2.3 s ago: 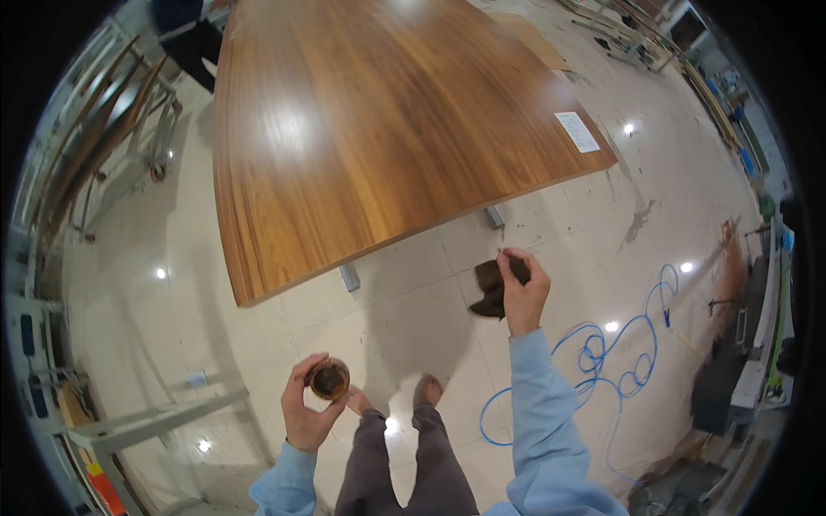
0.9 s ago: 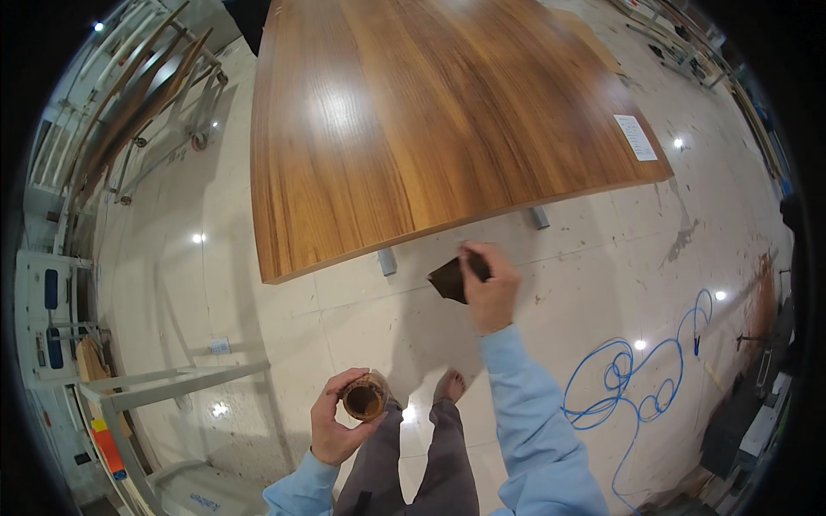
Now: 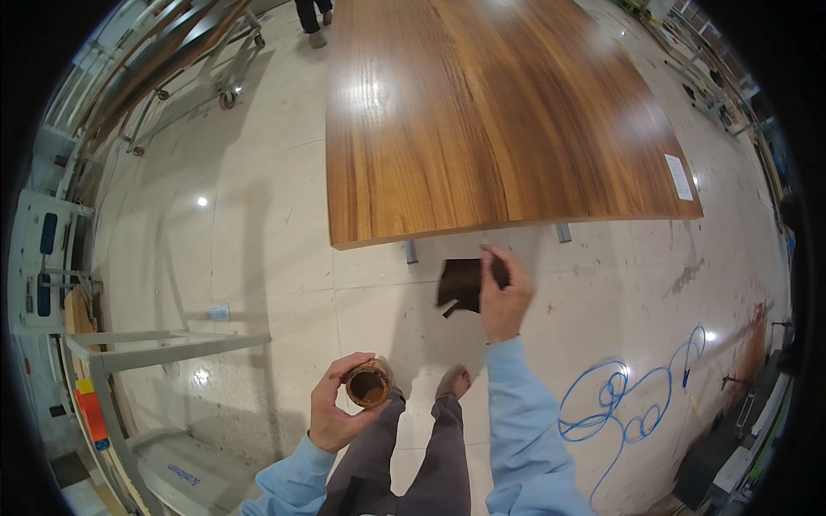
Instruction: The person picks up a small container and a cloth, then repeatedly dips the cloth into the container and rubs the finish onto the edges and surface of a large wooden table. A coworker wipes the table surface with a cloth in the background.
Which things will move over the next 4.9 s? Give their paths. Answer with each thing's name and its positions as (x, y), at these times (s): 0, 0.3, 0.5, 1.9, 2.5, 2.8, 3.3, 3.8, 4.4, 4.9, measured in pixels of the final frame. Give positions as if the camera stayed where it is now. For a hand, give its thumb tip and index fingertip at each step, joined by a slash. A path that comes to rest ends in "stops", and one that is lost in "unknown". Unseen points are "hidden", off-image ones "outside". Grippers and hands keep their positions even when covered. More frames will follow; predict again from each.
small jar of brown stain: (369, 384) (349, 381) (342, 381) (320, 374) (330, 374) (339, 372) (368, 366) (423, 363) (457, 365) (413, 386)
dark brown cloth: (465, 284) (431, 285) (479, 281) (383, 294) (396, 292) (416, 286) (512, 276) (596, 266) (678, 244) (621, 232)
thin touch-up brush: (485, 246) (444, 250) (483, 243) (372, 266) (412, 259) (433, 253) (535, 245) (617, 236) (624, 213) (629, 195)
left hand: (386, 405)/(365, 359) (366, 401)/(343, 357) (360, 398)/(336, 355) (339, 392)/(311, 349) (348, 394)/(323, 349) (357, 392)/(334, 346) (382, 389)/(366, 340) (436, 386)/(422, 334) (469, 386)/(456, 336) (424, 405)/(403, 364)
right hand: (486, 255)/(488, 249) (446, 265)/(448, 254) (463, 257)/(468, 251) (372, 271)/(380, 274) (411, 264)/(416, 261) (438, 260)/(443, 258) (536, 249)/(540, 248) (614, 237)/(613, 239) (689, 225)/(688, 226) (626, 206)/(628, 205)

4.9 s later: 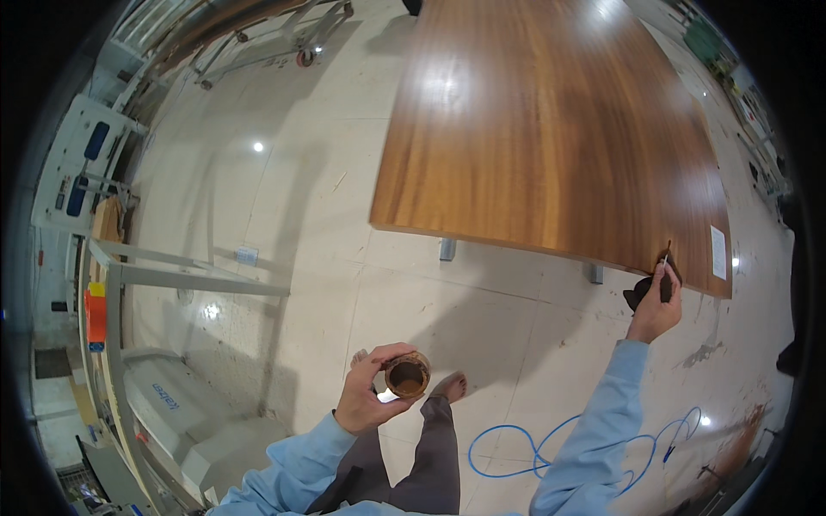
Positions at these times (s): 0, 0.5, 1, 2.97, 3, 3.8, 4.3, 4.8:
small jar of brown stain: (407, 375) (316, 367) (309, 360) (350, 315) (351, 314) (343, 313) (338, 321) (337, 324)
dark brown cloth: (648, 289) (374, 234) (422, 272) (371, 333) (373, 333) (388, 318) (406, 280) (402, 279)
thin touch-up brush: (666, 255) (567, 247) (417, 243) (356, 315) (357, 313) (384, 288) (404, 247) (403, 249)
left hand: (410, 396)/(403, 351) (329, 387)/(318, 346) (319, 380)/(309, 337) (354, 335)/(343, 296) (354, 334)/(344, 295) (349, 331)/(340, 293) (346, 339)/(337, 300) (346, 341)/(337, 301)
right hand: (660, 265)/(662, 265) (366, 243)/(367, 235) (424, 255)/(428, 252) (372, 325)/(369, 318) (373, 325)/(369, 318) (394, 302)/(396, 297) (407, 261)/(413, 257) (407, 262)/(411, 255)

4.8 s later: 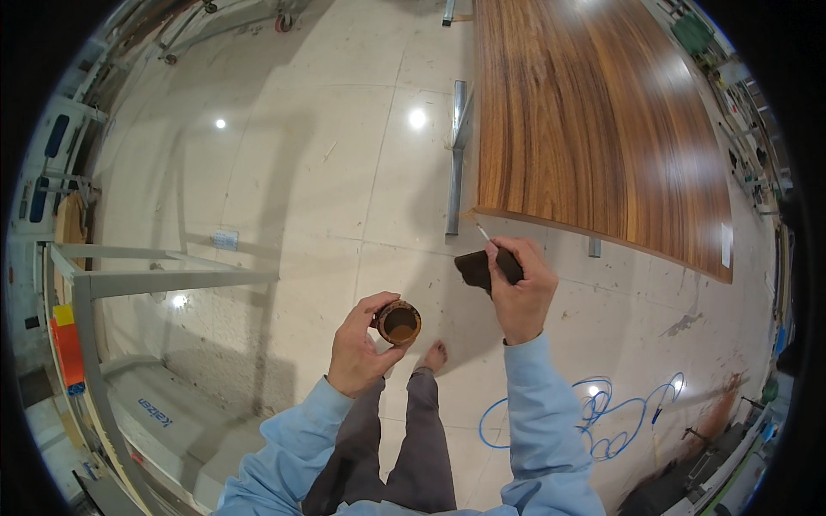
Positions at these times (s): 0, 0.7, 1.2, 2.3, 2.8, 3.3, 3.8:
small jar of brown stain: (398, 322) (403, 324) (402, 325) (399, 327) (399, 327) (382, 336) (358, 376)
dark brown cloth: (483, 268) (499, 257) (502, 255) (532, 285) (650, 272) (601, 228) (378, 268)
thin touch-up brush: (484, 233) (490, 228) (494, 223) (531, 243) (689, 242) (600, 196) (364, 258)
left hand: (408, 340)/(396, 296) (410, 344)/(400, 298) (410, 345)/(400, 298) (408, 346)/(400, 301) (407, 351)/(402, 303) (394, 354)/(383, 309) (369, 392)/(356, 349)
right hand: (487, 249)/(495, 242) (498, 245)/(502, 234) (503, 241)/(507, 232) (528, 252)/(534, 251) (675, 248)/(677, 250) (595, 203)/(601, 200) (392, 267)/(390, 252)

